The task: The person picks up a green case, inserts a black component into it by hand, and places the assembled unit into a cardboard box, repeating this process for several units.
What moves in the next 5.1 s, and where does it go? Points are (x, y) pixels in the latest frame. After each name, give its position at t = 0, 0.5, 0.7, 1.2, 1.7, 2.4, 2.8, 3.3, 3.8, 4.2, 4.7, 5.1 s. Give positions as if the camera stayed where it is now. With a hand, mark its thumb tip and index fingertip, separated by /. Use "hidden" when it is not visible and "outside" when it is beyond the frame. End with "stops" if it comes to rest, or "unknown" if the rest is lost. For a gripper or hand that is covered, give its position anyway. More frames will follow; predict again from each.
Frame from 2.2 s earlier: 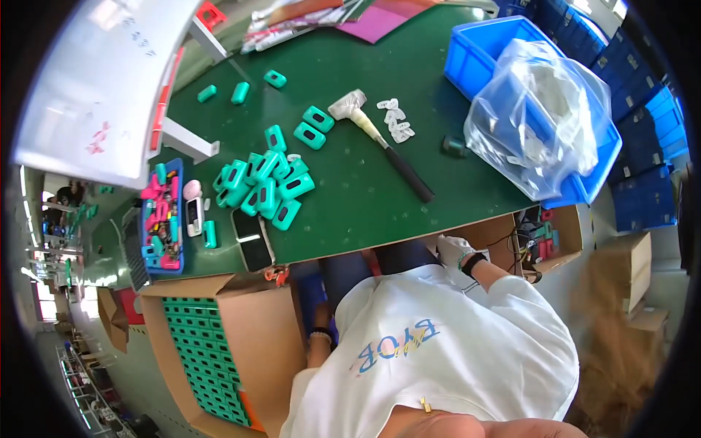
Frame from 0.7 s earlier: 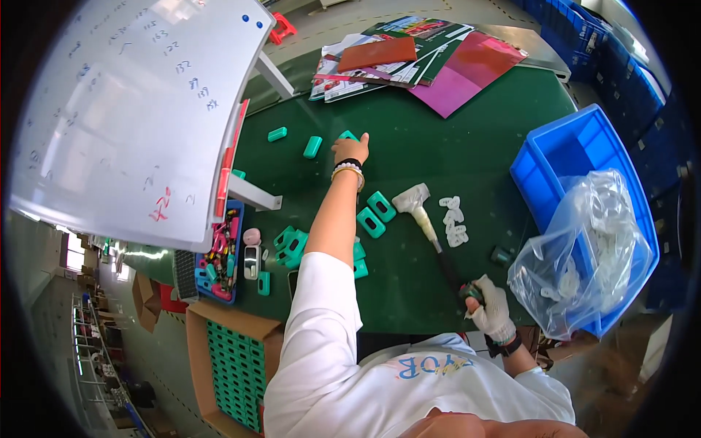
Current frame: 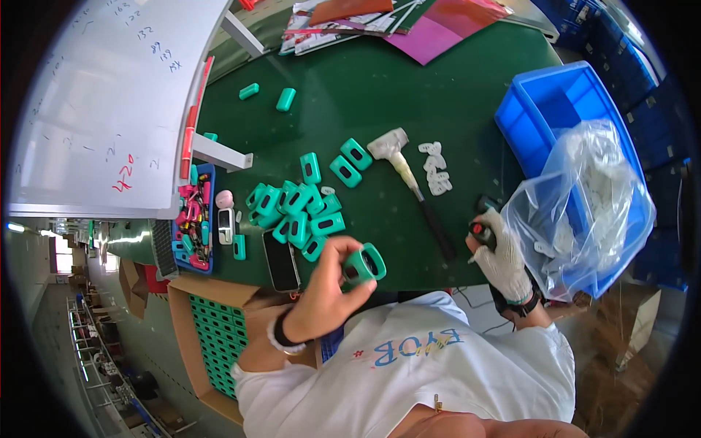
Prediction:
black component with red tip: (483, 233) (439, 146) (442, 143) (424, 232) (384, 286) (376, 325) (378, 302) (387, 311) (388, 305) (364, 312) (371, 287) (369, 294)
green plastic case: (365, 264) (361, 282) (350, 284) (359, 276) (356, 295) (343, 298) (342, 300) (351, 319) (341, 317) (276, 321) (236, 379) (238, 377)
small white plastic insert: hidden hidden hidden (397, 242) (379, 268) (359, 296) hidden hidden hidden hidden hidden hidden
left hand: (375, 284)/(359, 248) (376, 294)/(363, 273) (367, 295)/(353, 275) (382, 282)/(359, 264) (369, 290)/(353, 284) (372, 298)/(343, 286) (370, 303)/(352, 287) (376, 330)/(368, 301) (369, 324)/(356, 297) (301, 323)/(298, 314) (246, 376)/(248, 379) (254, 374)/(252, 383)
right hand: (476, 242)/(479, 226) (440, 153)/(441, 142) (442, 152)/(443, 142) (401, 253)/(409, 236) (381, 299)/(381, 281) (376, 334)/(364, 306) (378, 318)/(381, 292) (373, 316)/(384, 306) (376, 319)/(377, 304) (368, 330)/(365, 309) (371, 300)/(367, 273) (362, 309)/(364, 283)

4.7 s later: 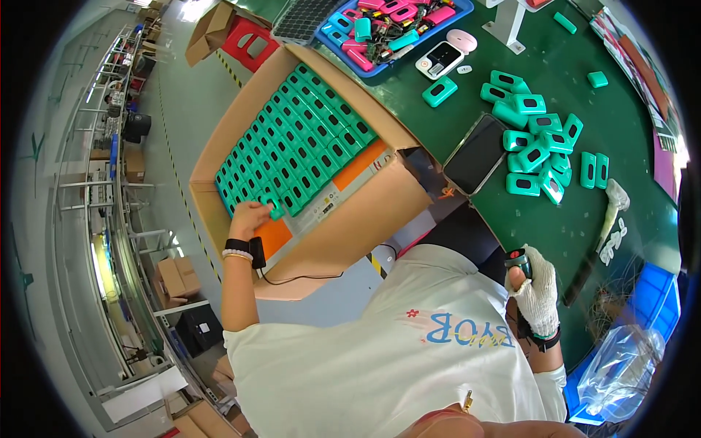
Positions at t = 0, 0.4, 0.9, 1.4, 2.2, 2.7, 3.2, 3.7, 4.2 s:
black component with red tip: (518, 263) (521, 270) (527, 288) (571, 278) (520, 285) (503, 275) (513, 269) (519, 277) (550, 288)
green plastic case: (555, 141) (555, 141) (555, 141) (557, 208) (499, 274) (405, 207) (273, 220) (291, 225) (291, 225)
green plastic case: (533, 154) (533, 154) (533, 154) (533, 154) (533, 154) (533, 154) (533, 154) (533, 154) (544, 166)
left hand: (268, 200)/(265, 203) (276, 204)/(265, 210) (546, 156)/(546, 135) (540, 224)/(553, 188) (479, 290)/(507, 261) (401, 223)/(398, 203) (270, 223)/(264, 222) (434, 189)/(425, 175) (536, 182)/(540, 157)
right hand: (510, 273)/(524, 248) (508, 278)/(520, 255) (514, 297)/(527, 282) (558, 283)/(576, 273) (508, 294)/(512, 278) (489, 293)/(495, 275) (507, 276)/(516, 249) (514, 289)/(520, 275) (540, 294)/(556, 284)

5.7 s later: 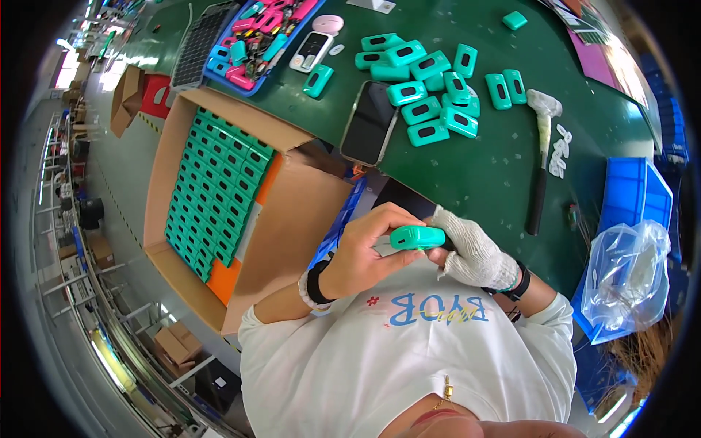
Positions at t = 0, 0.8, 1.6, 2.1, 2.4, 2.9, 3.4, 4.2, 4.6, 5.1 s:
black component with red tip: (447, 239) (460, 213) (481, 216) (481, 231) (501, 221) (457, 235) (451, 241) (457, 218) (455, 210) (465, 218)
green plastic case: (417, 238) (218, 274) (205, 261) hidden hidden hidden hidden hidden hidden hidden
green plastic case: (459, 122) (459, 122) (459, 122) (459, 122) (463, 130) (422, 225) (419, 246) (220, 218) (220, 284) (220, 274)
left hand: (417, 256)/(417, 225) (216, 271)/(213, 273) (202, 253)/(199, 257) (456, 136)/(463, 119) (459, 145)/(460, 125) (415, 239)/(421, 211) (421, 265)/(431, 230) (204, 223)/(211, 217) (217, 280)/(215, 283) (210, 276)/(208, 276)
right hand: (425, 254)/(424, 232) (462, 232)/(458, 197) (478, 231)/(481, 202) (476, 245)/(479, 224) (494, 233)/(501, 217) (455, 251)/(465, 229) (446, 254)/(438, 246) (457, 239)/(455, 209) (457, 225)/(456, 194) (465, 227)/(466, 202)

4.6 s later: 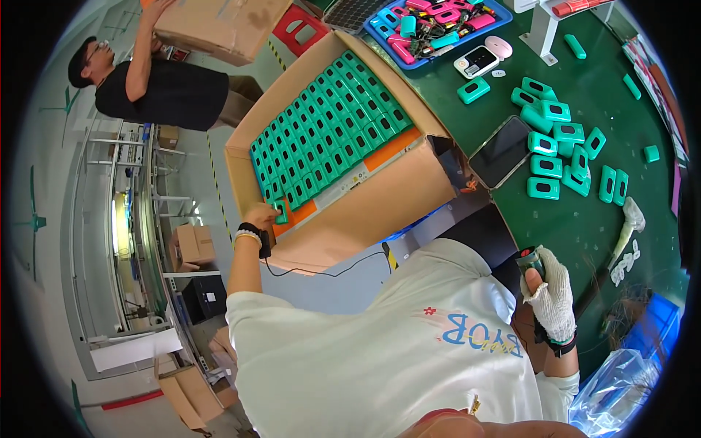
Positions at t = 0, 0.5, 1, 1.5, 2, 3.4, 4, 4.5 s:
black component with red tip: (531, 264) (537, 275) (537, 283) (557, 292) (538, 274) (528, 266) (523, 275) (524, 279)
green plastic case: (542, 143) (542, 143) (542, 143) (534, 151) (515, 253) (270, 172) (276, 206) hidden
left hand: (278, 208)/(275, 209) (272, 201)/(269, 200) (531, 159)/(540, 143) (527, 167)/(530, 142) (513, 272)/(536, 245) (274, 173)/(272, 169) (275, 203)/(274, 203) (477, 167)/(483, 150)
right hand: (526, 277)/(539, 251) (534, 281)/(544, 262) (538, 296)/(537, 284) (550, 298)/(561, 281) (536, 290)/(547, 283) (518, 281)/(532, 253) (515, 284)/(530, 259) (517, 289)/(527, 277)

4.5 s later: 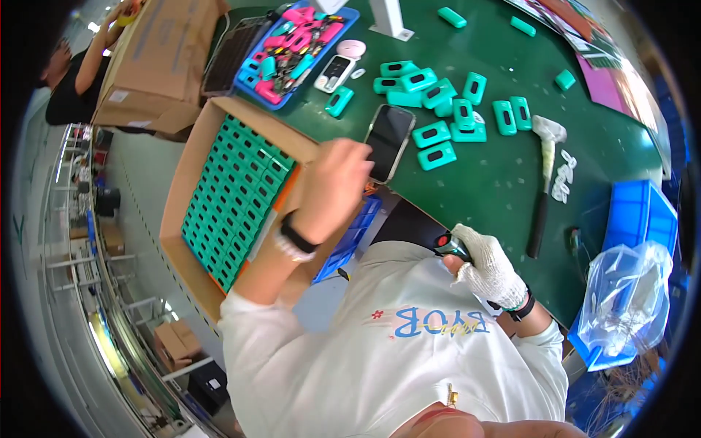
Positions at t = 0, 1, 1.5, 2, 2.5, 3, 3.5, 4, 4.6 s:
black component with red tip: (451, 246) (456, 259) (451, 254) (458, 237) (458, 238) (535, 183) (569, 86) (525, 149) (513, 196)
green plastic case: (437, 157) (423, 253) (417, 249) (247, 182) (298, 170) hidden hidden hidden hidden
green plastic case: (438, 93) (438, 93) (438, 93) (438, 93) (438, 93) (438, 93) (438, 93) (438, 93) (459, 159)
left hand: (359, 170)/(357, 152) (414, 264)/(429, 240) (419, 271)/(424, 232) (268, 189)/(266, 180) (305, 178)/(293, 182) (272, 144)/(265, 150) (369, 188)/(358, 175) (442, 129)/(438, 110) (458, 175)/(461, 140)
right hand: (449, 259)/(454, 244) (450, 273)/(460, 253) (445, 263)/(444, 251) (454, 249)/(451, 236) (460, 247)/(456, 235) (532, 179)/(544, 168) (566, 83)/(573, 86) (526, 155)/(542, 134) (501, 208)/(523, 193)

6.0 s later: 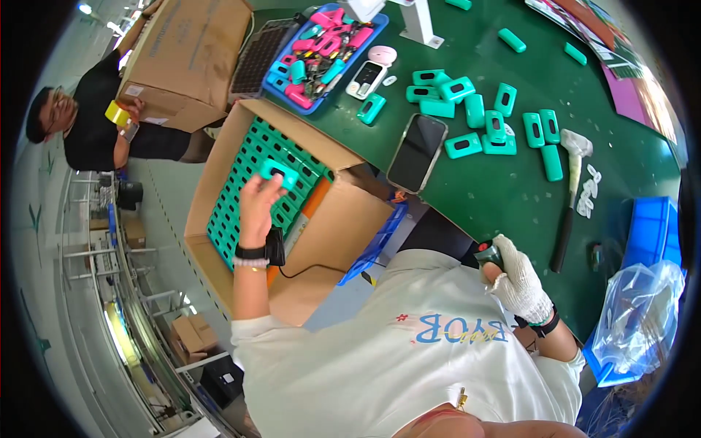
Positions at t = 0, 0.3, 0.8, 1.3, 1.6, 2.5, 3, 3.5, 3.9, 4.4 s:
black component with red tip: (489, 256) (480, 252) (498, 258) (494, 258) (528, 229) (480, 255) (478, 250) (485, 254) (484, 254) (489, 243)
green plastic case: (278, 174) (310, 193) hidden hidden hidden hidden hidden hidden hidden hidden
green plastic case: (457, 89) (457, 89) (457, 89) (456, 84) (482, 171) (452, 242) (296, 190) hidden hidden hidden
green plastic case: (463, 146) (463, 146) (463, 146) (463, 146) (463, 146) (463, 146) (463, 146) (463, 146) (463, 146) (454, 226)
left hand: (274, 176)/(273, 171) (320, 193)/(315, 197) (304, 158)/(297, 171) (457, 96)/(455, 74) (471, 189)/(478, 150) (449, 266)/(452, 233) (298, 192)/(297, 196) (311, 197)/(303, 215) (455, 160)/(449, 141) (456, 246)/(462, 212)
right hand: (488, 269)/(489, 245) (487, 263)/(485, 237) (500, 269)/(499, 243) (492, 272)/(498, 254) (517, 247)/(529, 226) (465, 268)/(464, 250) (480, 262)/(480, 244) (490, 268)/(487, 247) (481, 269)/(488, 253) (495, 261)/(506, 243)

